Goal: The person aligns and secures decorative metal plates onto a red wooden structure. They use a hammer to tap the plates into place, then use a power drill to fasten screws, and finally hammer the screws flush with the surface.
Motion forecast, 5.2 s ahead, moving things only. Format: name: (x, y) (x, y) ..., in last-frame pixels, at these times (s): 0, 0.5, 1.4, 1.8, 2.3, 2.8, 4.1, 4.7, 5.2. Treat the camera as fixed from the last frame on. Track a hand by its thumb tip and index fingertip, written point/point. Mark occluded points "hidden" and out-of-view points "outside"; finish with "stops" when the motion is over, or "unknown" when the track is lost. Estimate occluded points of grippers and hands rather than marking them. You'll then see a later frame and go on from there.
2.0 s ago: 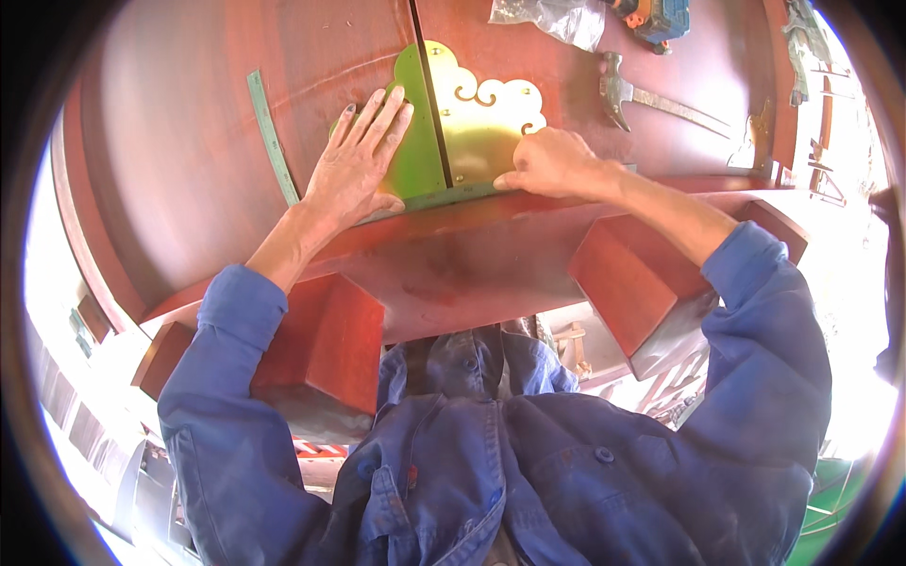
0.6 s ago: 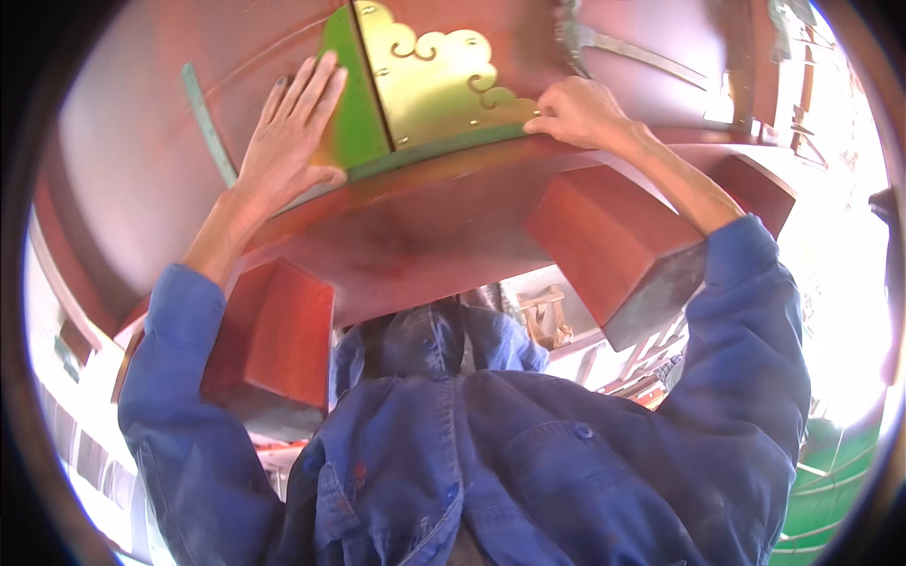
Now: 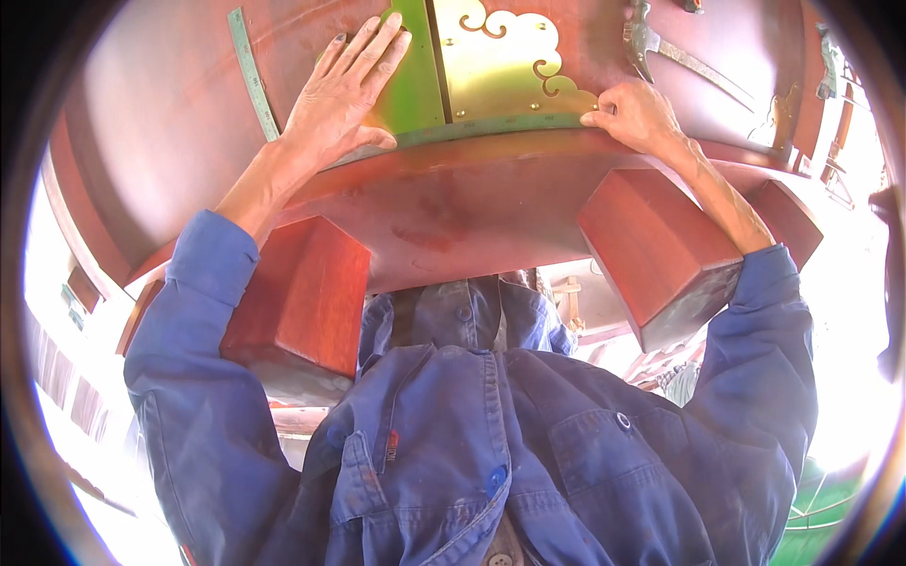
right hand: (590, 118)/(618, 124) (591, 115)/(619, 117) (589, 115)/(612, 118) (589, 117)/(612, 121) (591, 116)/(618, 120) (592, 116)/(618, 120) (469, 115)/(475, 125) (453, 123)/(455, 133) (465, 121)/(457, 125)

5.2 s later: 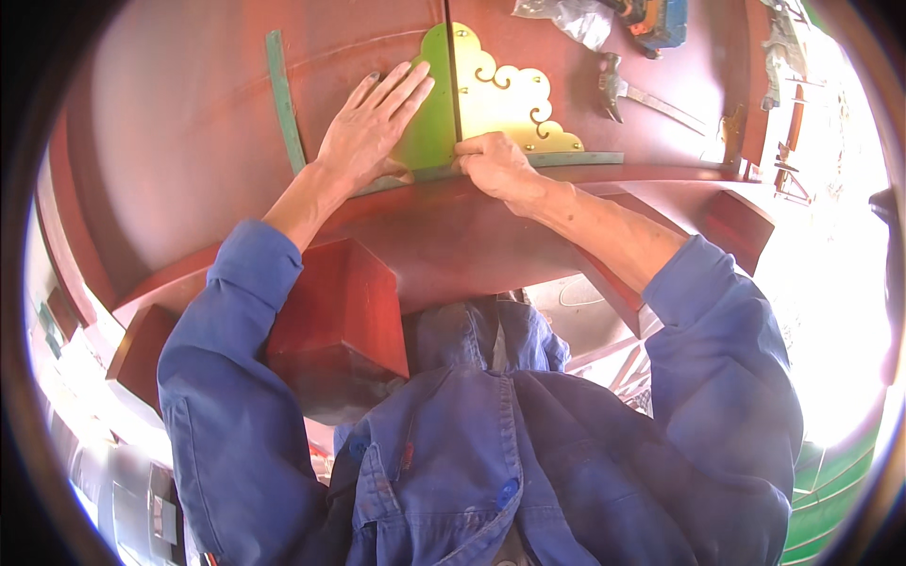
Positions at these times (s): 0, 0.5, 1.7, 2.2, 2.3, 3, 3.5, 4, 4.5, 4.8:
left hand: (402, 176)/(428, 82) (408, 174)/(433, 82) (402, 175)/(429, 82) (397, 147)/(435, 76) (408, 169)/(441, 77) (399, 170)/(433, 78) stops
right hand: (464, 165)/(455, 168) (473, 163)/(467, 174) (471, 160)/(462, 171) (472, 152)/(471, 162) (474, 149)/(472, 156) (467, 153)/(465, 162) (482, 109)/(497, 117) (581, 156)/(604, 155) stops

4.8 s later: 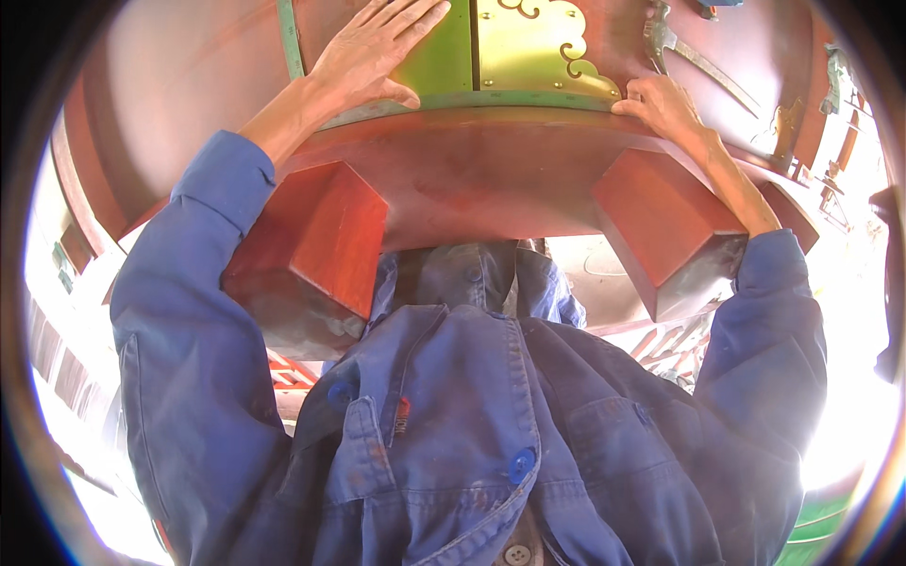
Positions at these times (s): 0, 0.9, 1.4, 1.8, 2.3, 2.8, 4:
right hand: (616, 108)/(640, 108) (616, 108)/(639, 108) (614, 109)/(639, 111) (615, 108)/(638, 111) (614, 108)/(636, 111) (613, 107)/(636, 109) (515, 102)/(563, 98)

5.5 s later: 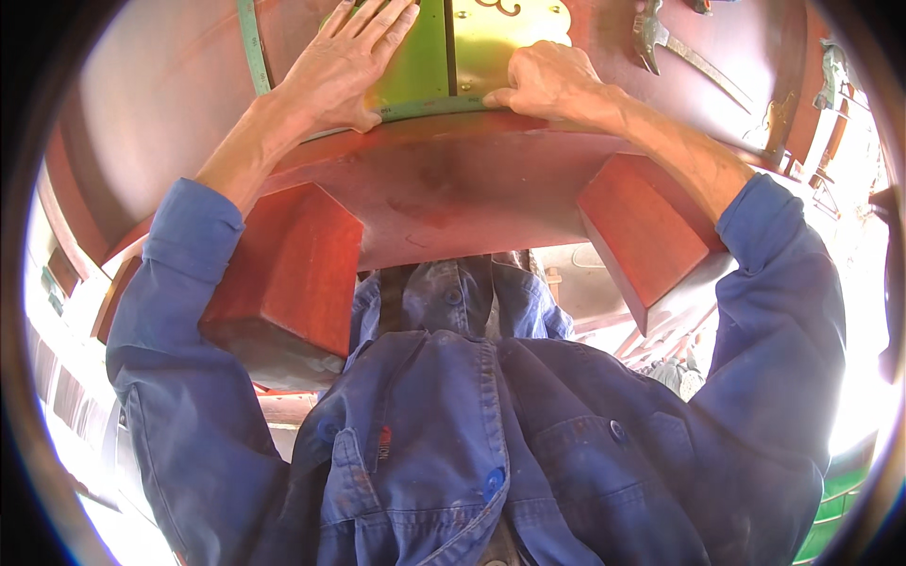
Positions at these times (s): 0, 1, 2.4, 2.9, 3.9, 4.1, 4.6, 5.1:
left hand: (373, 97)/(411, 1) (369, 120)/(415, 6) (368, 122)/(408, 13) (362, 122)/(404, 12) (369, 111)/(415, 14) (369, 111)/(414, 11) unknown
right hand: (495, 103)/(545, 97) (495, 104)/(545, 98) (500, 85)/(536, 89) (494, 18)/(488, 24) (434, 48)/(445, 54) (435, 46)/(447, 55) (443, 37)/(452, 52) (467, 19)/(465, 30)

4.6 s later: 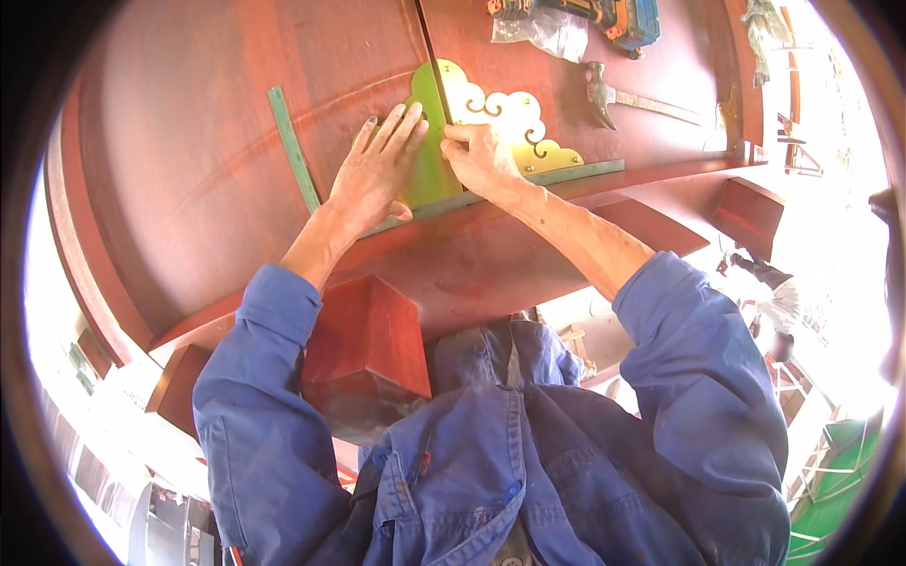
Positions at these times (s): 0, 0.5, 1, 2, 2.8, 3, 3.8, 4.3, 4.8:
orange and black cordless drill: (587, 11) (587, 11) (587, 11) outside (529, 68) (518, 73) (499, 62) (494, 57) (498, 52)
right hand: (448, 143)/(457, 154) (463, 124)/(463, 132) (503, 173)/(517, 177) (561, 8)/outside (527, 90)/(519, 77) (511, 92)/(506, 82) (497, 85)/(497, 67) (512, 68)/(518, 54) (517, 65)/(519, 49)

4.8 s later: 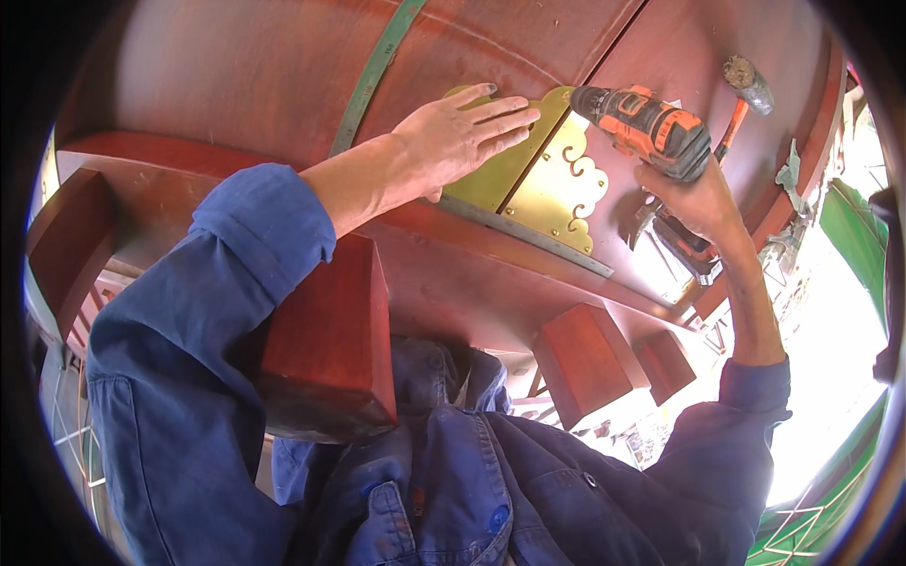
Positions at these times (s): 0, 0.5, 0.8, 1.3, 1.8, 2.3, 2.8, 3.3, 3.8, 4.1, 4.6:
orange and black cordless drill: (654, 156) (649, 153) (651, 156) (642, 155) (644, 147) (676, 245) (720, 217) (704, 208) (719, 222) stops
clear plastic bag of screws: (675, 116) (675, 116) (675, 116) (675, 116) (675, 116) (675, 116) (675, 116) (675, 116) (675, 116) (682, 157) (758, 194)
right hand: (644, 168)/(649, 153) (639, 165)/(644, 154) (640, 163)/(643, 150) (637, 162)/(641, 146) (637, 164)/(639, 141) (674, 280)/(689, 231) (709, 215)/(732, 205) (695, 209)/(719, 203) (657, 143)/(673, 154) (657, 119)/(646, 111) (699, 145)/(687, 129)

